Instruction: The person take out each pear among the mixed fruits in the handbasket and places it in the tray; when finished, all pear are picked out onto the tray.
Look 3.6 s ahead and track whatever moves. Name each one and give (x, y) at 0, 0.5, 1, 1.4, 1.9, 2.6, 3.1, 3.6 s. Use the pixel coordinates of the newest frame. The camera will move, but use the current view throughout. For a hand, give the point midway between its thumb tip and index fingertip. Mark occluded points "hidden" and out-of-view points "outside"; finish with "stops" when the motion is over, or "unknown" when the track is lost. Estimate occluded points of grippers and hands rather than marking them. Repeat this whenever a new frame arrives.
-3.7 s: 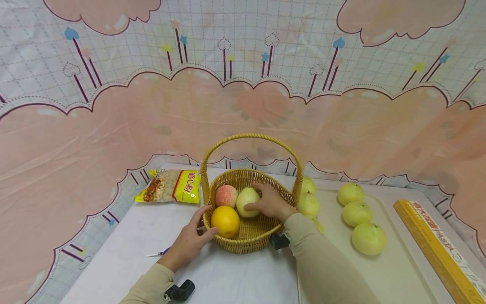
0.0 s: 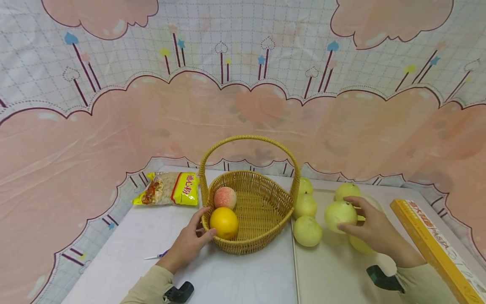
pale green pear: (340, 217) (337, 222) (335, 224) (333, 229) (332, 229) (327, 221) (328, 223) (330, 226)
right hand: (334, 211) (331, 215) (327, 218) (328, 222) (326, 221) (328, 218) stops

